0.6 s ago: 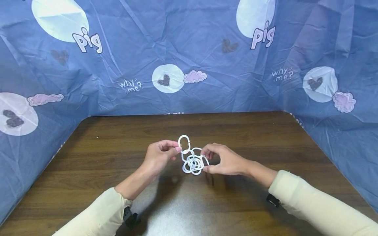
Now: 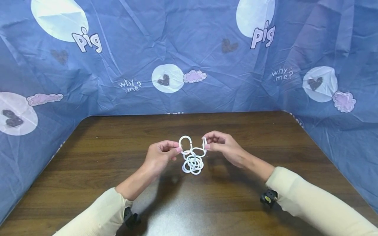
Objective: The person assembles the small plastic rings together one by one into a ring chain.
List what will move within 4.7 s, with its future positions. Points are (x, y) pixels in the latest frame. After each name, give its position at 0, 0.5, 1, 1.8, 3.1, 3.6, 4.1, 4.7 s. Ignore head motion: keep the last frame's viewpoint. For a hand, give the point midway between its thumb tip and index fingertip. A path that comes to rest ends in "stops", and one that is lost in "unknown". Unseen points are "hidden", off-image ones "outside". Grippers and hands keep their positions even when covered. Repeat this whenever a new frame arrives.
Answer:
chain of white plastic rings: (191, 159) (191, 159) (192, 160) (192, 162) (193, 169) (193, 169) (194, 165) (193, 164)
white plastic ring: (204, 144) (200, 140) (198, 141) (196, 142) (191, 147) (189, 148) (187, 145) (183, 144)
right hand: (202, 142) (197, 136) (196, 137) (193, 139) (188, 145) (186, 147) (194, 136) (196, 142)

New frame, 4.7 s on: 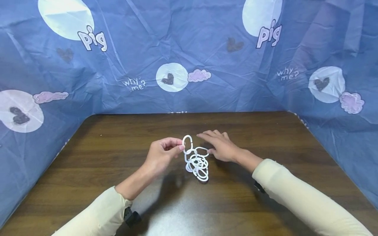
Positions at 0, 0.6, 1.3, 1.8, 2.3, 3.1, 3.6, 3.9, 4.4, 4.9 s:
white plastic ring: (187, 144) (188, 143) (188, 144) (188, 145) (191, 145) (193, 147) (192, 150) (192, 152) stops
white plastic ring: (201, 152) (203, 152) (209, 151) (209, 145) (206, 146) (199, 149) (199, 149) (197, 148) (196, 150) (192, 144)
right hand: (200, 142) (199, 150) (204, 150) (204, 144) (202, 144) (194, 148) (195, 147) (195, 146) (193, 145) (198, 141)

